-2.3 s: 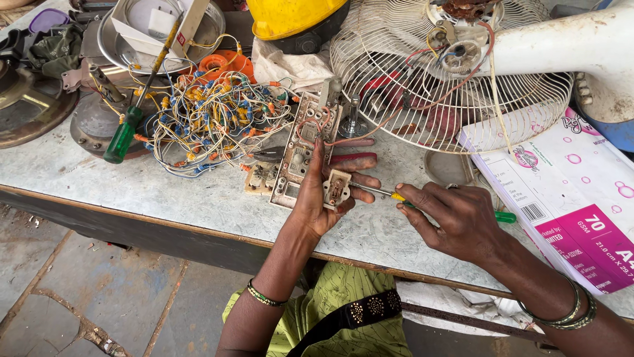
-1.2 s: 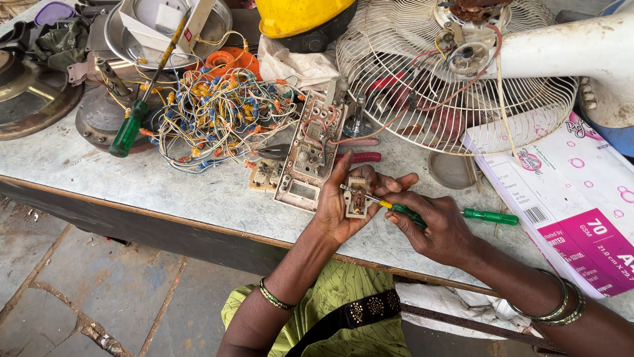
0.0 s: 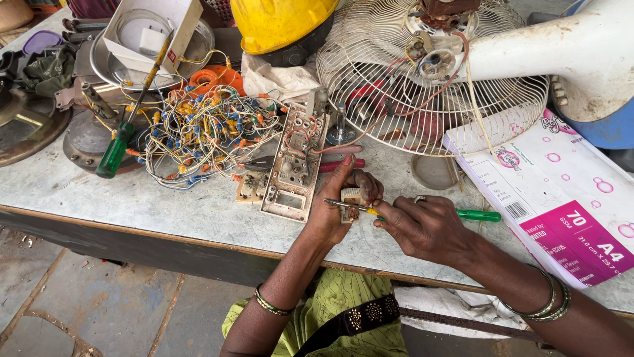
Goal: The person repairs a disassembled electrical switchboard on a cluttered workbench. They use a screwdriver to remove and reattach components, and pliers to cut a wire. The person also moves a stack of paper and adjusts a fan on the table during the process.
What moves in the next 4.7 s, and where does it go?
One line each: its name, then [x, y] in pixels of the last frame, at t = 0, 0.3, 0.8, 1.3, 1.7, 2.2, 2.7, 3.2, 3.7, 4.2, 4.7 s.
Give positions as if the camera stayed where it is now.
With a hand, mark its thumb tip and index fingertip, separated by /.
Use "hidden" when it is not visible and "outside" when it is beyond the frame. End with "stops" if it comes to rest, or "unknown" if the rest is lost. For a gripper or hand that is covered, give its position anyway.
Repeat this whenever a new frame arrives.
small beige switch module: [351, 203] [354, 201] [350, 187] [376, 190] [360, 186] [359, 191] [367, 191] [375, 191] [384, 191] hidden hidden
green screwdriver with yellow collar: [372, 211] [379, 210] [401, 195] [393, 191] [431, 181] [432, 181] [421, 178] [421, 162] [399, 167] [360, 180] [371, 188]
white switchboard panel with wiring: [296, 162] [296, 162] [296, 162] [296, 162] [296, 162] [296, 162] [296, 162] [296, 162] [299, 152] [318, 163] [324, 162]
left hand: [345, 156]/[364, 195] [349, 156]/[366, 190] [341, 150]/[362, 162] [364, 172]/[379, 169] [347, 165]/[377, 168] [334, 160]/[381, 179] [399, 213]/[375, 207] [397, 207]/[385, 173] [313, 191]/[263, 141] [319, 201]/[289, 138] [316, 189]/[303, 143]
right hand: [381, 225]/[376, 204] [387, 225]/[383, 201] [386, 214]/[395, 178] [377, 211]/[380, 170] [406, 190]/[410, 162] [408, 192]/[405, 168] [399, 192]/[396, 168] [407, 179]/[415, 149] [403, 187]/[404, 151] [371, 194]/[364, 175] [374, 202]/[374, 186]

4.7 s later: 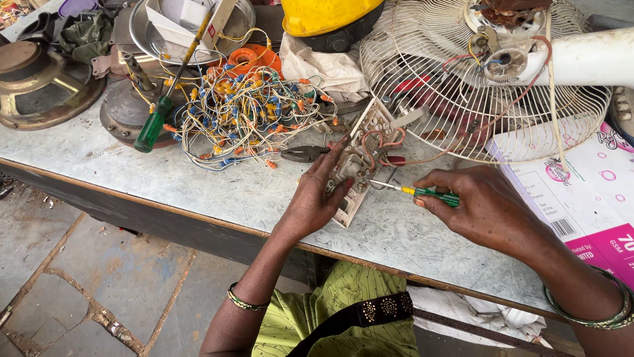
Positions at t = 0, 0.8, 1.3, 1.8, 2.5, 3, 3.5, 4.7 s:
left hand: [353, 185]/[346, 136] [354, 184]/[351, 148] [354, 185]/[354, 147] [356, 186]/[357, 146] [360, 188]/[370, 150] [361, 192]/[370, 153] [361, 190]/[367, 152] [383, 159]/[371, 129]
right hand: [416, 206]/[416, 189] [419, 201]/[417, 183] [419, 204]/[416, 184] [421, 203]/[422, 188] [423, 206]/[428, 190] [426, 214]/[431, 199] [424, 207]/[427, 192] [421, 208]/[411, 196]

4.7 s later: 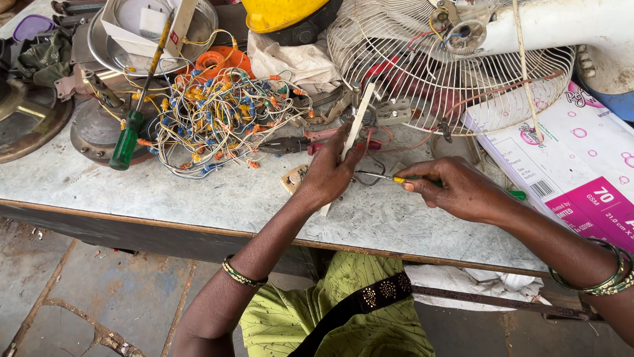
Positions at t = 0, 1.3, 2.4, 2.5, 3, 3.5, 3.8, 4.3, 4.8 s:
green screwdriver with yellow collar: [400, 180] [402, 185] [408, 209] [409, 202] stops
slim all-green screwdriver: [516, 195] [516, 195] [516, 195] [516, 195] [498, 200] [436, 203] [412, 195] [408, 202] [408, 202]
left hand: [365, 144]/[351, 116] [357, 142]/[351, 116] [351, 144]/[346, 119] stops
right hand: [408, 188]/[398, 177] [407, 186]/[393, 174] [417, 218]/[413, 202] [413, 212]/[412, 196] [493, 212]/[487, 194] [448, 209]/[439, 188] [421, 197]/[407, 170] [412, 197]/[398, 177] [411, 197]/[399, 177]

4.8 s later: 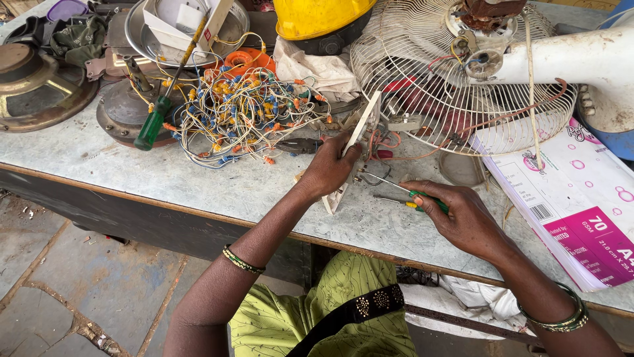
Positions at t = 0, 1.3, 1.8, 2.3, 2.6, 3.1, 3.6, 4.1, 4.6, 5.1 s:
green screwdriver with yellow collar: [412, 205] [412, 205] [412, 205] [412, 205] [412, 205] [412, 205] [412, 205] [412, 205] [412, 205] [429, 216]
slim all-green screwdriver: [423, 196] [408, 192] [421, 192] [415, 194] [414, 193] [413, 194] [419, 191] [456, 192] [451, 192] [440, 194]
white switchboard panel with wiring: [357, 146] [356, 145] [356, 145] [355, 145] [355, 146] [356, 146] [354, 146] [343, 148] [342, 152] [342, 154]
left hand: [360, 145]/[359, 133] [359, 146]/[360, 135] [358, 146]/[356, 132] [357, 146]/[357, 142] [357, 146]/[357, 143] [358, 146]/[357, 139] [357, 148]/[357, 137] [346, 145]/[346, 137] [335, 141]/[341, 148] [336, 146]/[340, 157]
right hand: [415, 203]/[404, 184] [410, 200]/[415, 191] [406, 200]/[408, 191] [415, 191]/[414, 206] [414, 191]/[417, 209] [416, 188]/[409, 203] [409, 199]/[413, 193] [448, 200]/[455, 187] [439, 219]/[444, 207] [441, 228]/[448, 224]

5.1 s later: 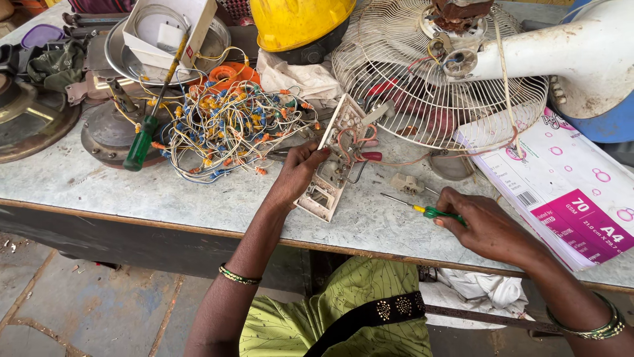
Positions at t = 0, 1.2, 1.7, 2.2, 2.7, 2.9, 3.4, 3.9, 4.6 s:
green screwdriver with yellow collar: [424, 210] [452, 169] [461, 170] [434, 165] [426, 170] [425, 170] [423, 171] [422, 171] [420, 161]
white switchboard panel with wiring: [335, 159] [285, 136] [293, 145] [270, 133] [230, 67] [249, 71] [248, 73] [260, 97] [260, 97]
left hand: [328, 150]/[333, 161] [271, 131]/[279, 130] [287, 138]/[290, 145] [258, 132]/[262, 136] [215, 63]/[214, 66] [238, 60]/[238, 62] [283, 90]/[275, 73] [299, 130]/[306, 123] [376, 180]/[373, 161]
right hand: [436, 222]/[442, 218] [450, 183]/[449, 171] [455, 186]/[453, 176] [435, 179]/[436, 164] [427, 184]/[428, 167] [429, 183]/[428, 167] [428, 184]/[427, 168] [426, 184]/[427, 167] [411, 204]/[400, 167]

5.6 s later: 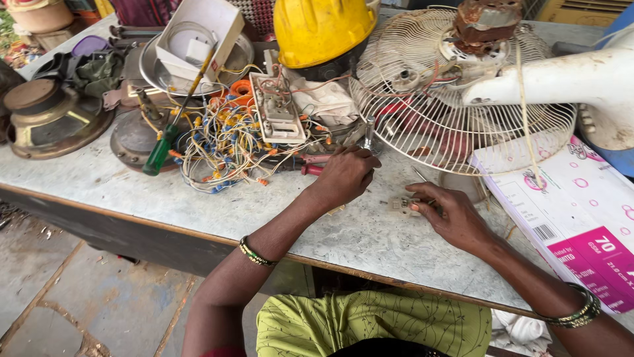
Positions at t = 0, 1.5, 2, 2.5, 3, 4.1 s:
white and pink A4 paper pack: [565, 220] [565, 220] [565, 220] [583, 212] [590, 218] hidden
left hand: [371, 174]/[374, 169] [394, 217]/[405, 186] [401, 213]/[394, 191] [399, 218]/[398, 190] [402, 221]/[398, 194] [406, 185]/[399, 165]
right hand: [414, 210]/[408, 191] [437, 199]/[435, 187] [545, 266]/[571, 241] outside outside unknown

